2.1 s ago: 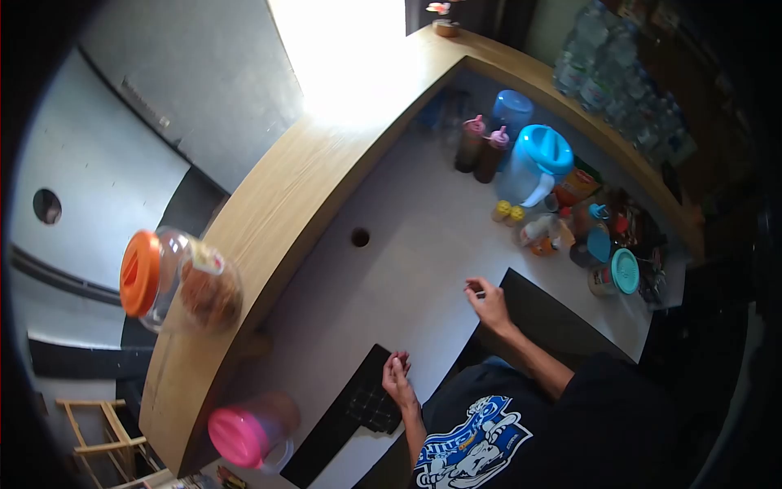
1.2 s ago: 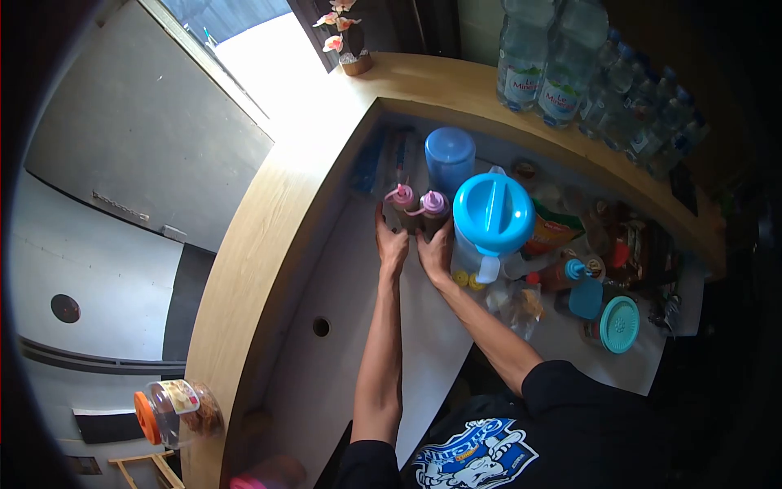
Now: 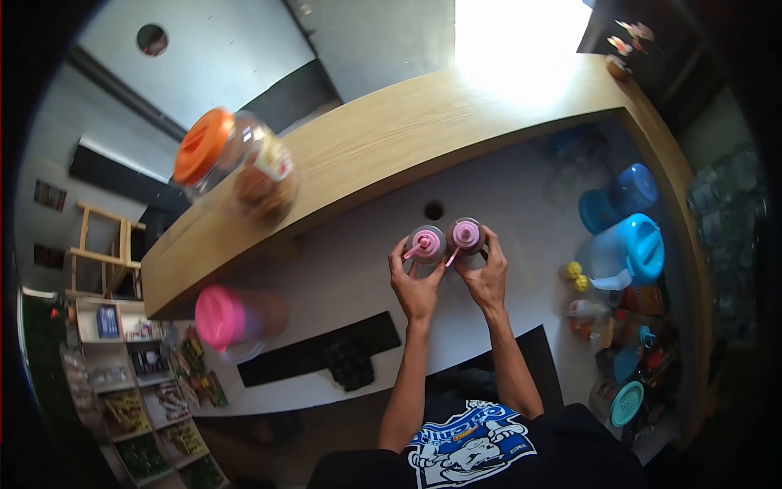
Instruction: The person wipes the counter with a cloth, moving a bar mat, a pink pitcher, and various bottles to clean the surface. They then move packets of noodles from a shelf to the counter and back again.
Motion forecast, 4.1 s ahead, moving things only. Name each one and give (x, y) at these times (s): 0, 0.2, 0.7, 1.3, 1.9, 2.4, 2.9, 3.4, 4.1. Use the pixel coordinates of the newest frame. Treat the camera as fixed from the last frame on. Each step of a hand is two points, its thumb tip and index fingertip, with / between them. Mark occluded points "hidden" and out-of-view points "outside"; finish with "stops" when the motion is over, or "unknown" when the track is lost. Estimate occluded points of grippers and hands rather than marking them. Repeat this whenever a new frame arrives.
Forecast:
brown squeeze bottle with pink cap: (425, 246) (360, 272) (312, 296) (303, 263) (302, 243) stops
brown squeeze bottle with pink cap: (466, 237) (395, 259) (336, 285) (328, 260) (320, 238) (322, 231) stops
left hand: (445, 261)/(409, 238) (377, 284)/(339, 268) (324, 305)/(297, 294) (311, 283)/(295, 274) (298, 267)/(291, 258) (283, 264)/(272, 255) (347, 367)/(346, 357) (428, 317)/(431, 309) (566, 279)/(568, 256)
right hand: (454, 255)/(476, 226) (386, 278)/(403, 247) (328, 302)/(339, 271) (322, 280)/(336, 252) (314, 242)/(321, 220) (326, 247)/(335, 226) (434, 340)/(434, 344) (513, 333)/(532, 324) (566, 290)/(595, 284)

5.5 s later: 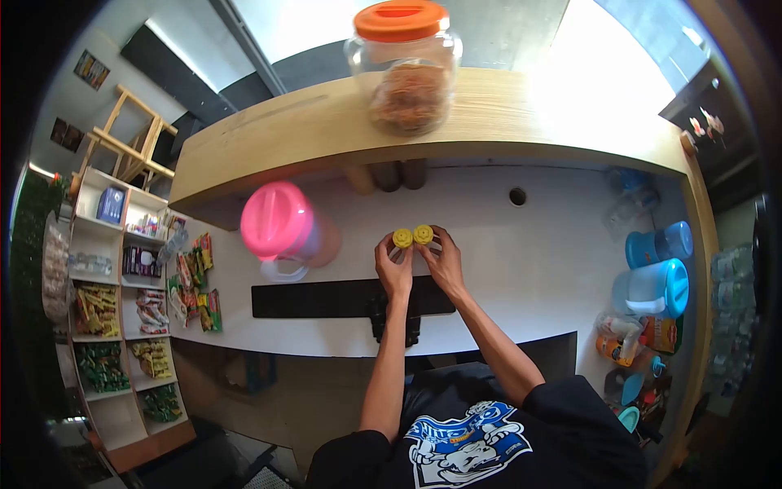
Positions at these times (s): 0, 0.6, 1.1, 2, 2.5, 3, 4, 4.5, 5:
small yellow-capped shaker: (402, 240) (369, 229) (369, 204) (365, 196) stops
small yellow-capped shaker: (423, 236) (390, 224) (387, 203) (383, 195) stops
small orange seasoning packet: (615, 350) (615, 350) (615, 350) (615, 350) (615, 350) (615, 353) (589, 350) (515, 296) (394, 231)
left hand: (410, 247)/(393, 233) (377, 235)/(360, 223) (373, 209)/(363, 202) (422, 298)/(420, 296) (551, 325)/(546, 326) (604, 352)/(600, 346) (583, 343)/(583, 342) (499, 299)/(495, 297) (376, 237)/(372, 235)
right hand: (419, 244)/(429, 224) (385, 234)/(398, 216) (380, 216)/(397, 198) (489, 294)/(485, 295) (591, 358)/(589, 361) (622, 364)/(625, 362) (607, 359)/(608, 356) (537, 303)/(539, 295) (412, 232)/(413, 226)

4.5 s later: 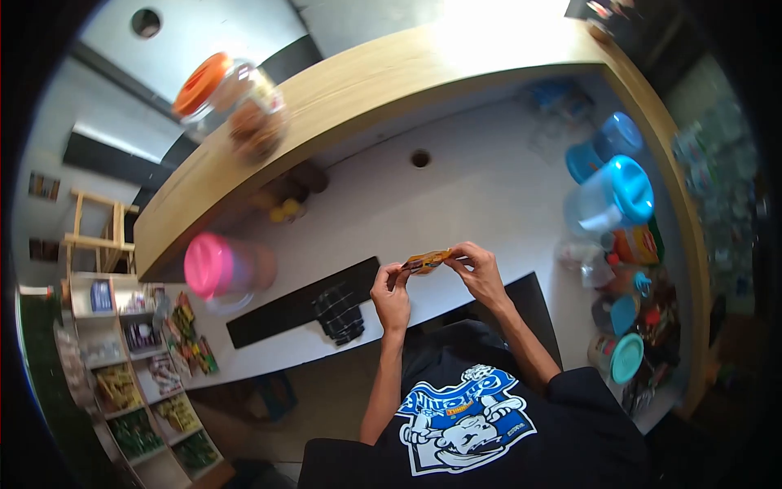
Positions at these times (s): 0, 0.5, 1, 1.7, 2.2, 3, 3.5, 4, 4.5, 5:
small orange seasoning packet: (426, 260) (302, 239) (294, 227) (285, 216) stops
shaker covered in clear plastic bag: (580, 257) (580, 257) (580, 257) (580, 257) (580, 257) (580, 257) (585, 265) (577, 269) (490, 241) (329, 210)
small red-capped bottle: (612, 262) (612, 262) (612, 262) (612, 262) (612, 262) (612, 262) (610, 263) (601, 264) (506, 225) (339, 190)
left hand: (407, 268)/(403, 268) (289, 249)/(288, 249) (297, 242)/(287, 241) (286, 236)/(285, 231) (315, 294)/(315, 290) (544, 263)/(541, 249) (577, 262)/(579, 240) (569, 264)/(571, 244) (480, 242)/(472, 219) (335, 214)/(319, 205)
right hand: (447, 261)/(445, 252) (313, 235)/(314, 229) (301, 236)/(308, 220) (293, 236)/(303, 216) (388, 262)/(387, 258) (577, 290)/(589, 286) (590, 268)/(605, 260) (585, 268)/(596, 264) (499, 237)/(505, 222) (344, 203)/(345, 189)

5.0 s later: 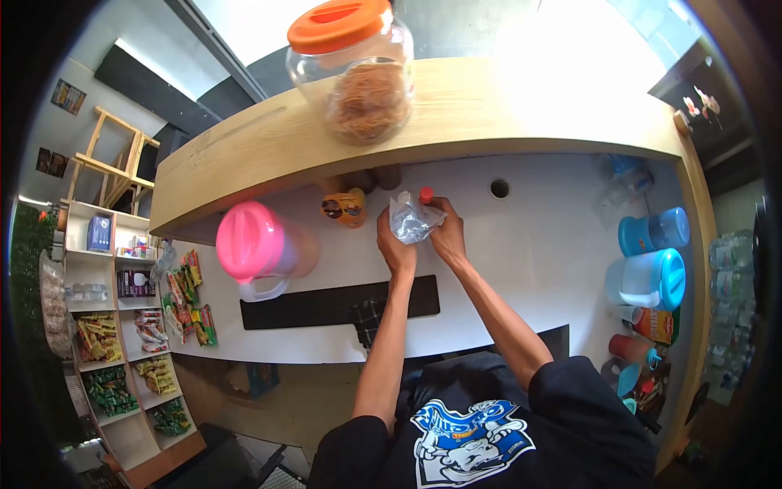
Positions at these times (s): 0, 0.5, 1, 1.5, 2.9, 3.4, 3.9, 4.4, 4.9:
shaker covered in clear plastic bag: (411, 219) (384, 211) (379, 203) (370, 198) stops
small red-capped bottle: (425, 199) (399, 195) (393, 187) (384, 186) stops
small clear measuring cup: hidden hidden hidden hidden (632, 316) (624, 318) (560, 272) (443, 198) (411, 182)
left hand: (410, 223)/(395, 207) (397, 225)/(391, 217) (393, 214)/(390, 207) (392, 233)/(393, 226) (624, 321)/(623, 306) (610, 327)/(612, 311) (547, 304)/(537, 277) (451, 225)/(423, 207) (422, 207)/(404, 193)
right hand: (425, 215)/(429, 200) (398, 209)/(403, 192) (395, 204)/(398, 185) (403, 221)/(413, 206) (620, 320)/(632, 317) (612, 325)/(623, 318) (552, 285)/(560, 265) (432, 209)/(441, 189) (409, 196)/(419, 174)

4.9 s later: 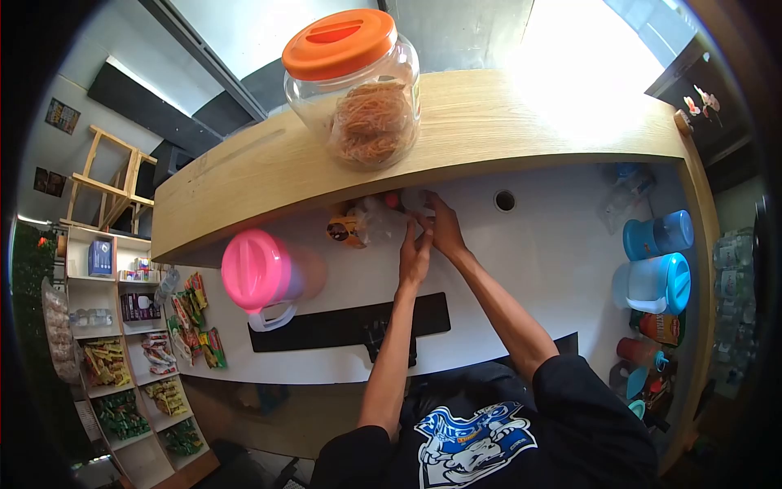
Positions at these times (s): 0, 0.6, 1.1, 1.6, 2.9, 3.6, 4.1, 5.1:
clear pitcher with blue lid: (654, 284) (654, 284) (654, 284) (656, 282) (633, 285) (482, 257) (464, 252) (450, 236)
left hand: (430, 228)/(410, 213) (454, 335)/(457, 324) (630, 287)/(621, 271) (672, 283)/(662, 260) (640, 330)/(631, 259) (500, 312)/(437, 246) (475, 304)/(418, 244) (452, 282)/(411, 241)
right hand: (415, 215)/(424, 192) (546, 306)/(546, 299) (649, 318)/(662, 318) (648, 313)/(678, 304) (638, 328)/(665, 277) (500, 317)/(518, 228) (477, 308)/(498, 224) (468, 289)/(487, 209)

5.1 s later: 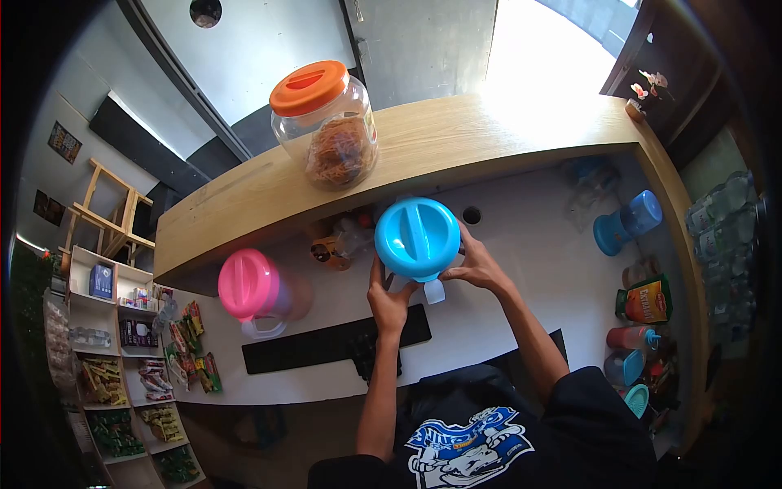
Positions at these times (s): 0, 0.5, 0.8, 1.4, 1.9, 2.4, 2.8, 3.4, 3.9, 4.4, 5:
tall blue cylindrical container: (628, 221) (628, 221) (628, 221) (628, 221) (628, 221) (627, 218) (622, 224) (541, 265) (510, 295) stops
left hand: (422, 283)/(382, 250) (420, 276)/(380, 247) (409, 288)/(387, 269) (452, 338)/(449, 336) (600, 267)/(597, 249) (640, 240)/(632, 203) (633, 246)/(625, 215) (563, 292)/(545, 265) (522, 324)/(491, 286) (517, 320)/(484, 284) (516, 313)/(486, 288)
right hand: (435, 285)/(445, 214) (435, 276)/(443, 211) (443, 275)/(454, 242) (538, 330)/(529, 340) (612, 274)/(618, 269) (619, 234)/(641, 226) (621, 240)/(638, 228) (551, 292)/(570, 253) (515, 325)/(531, 277) (518, 334)/(563, 262) (516, 314)/(545, 262)

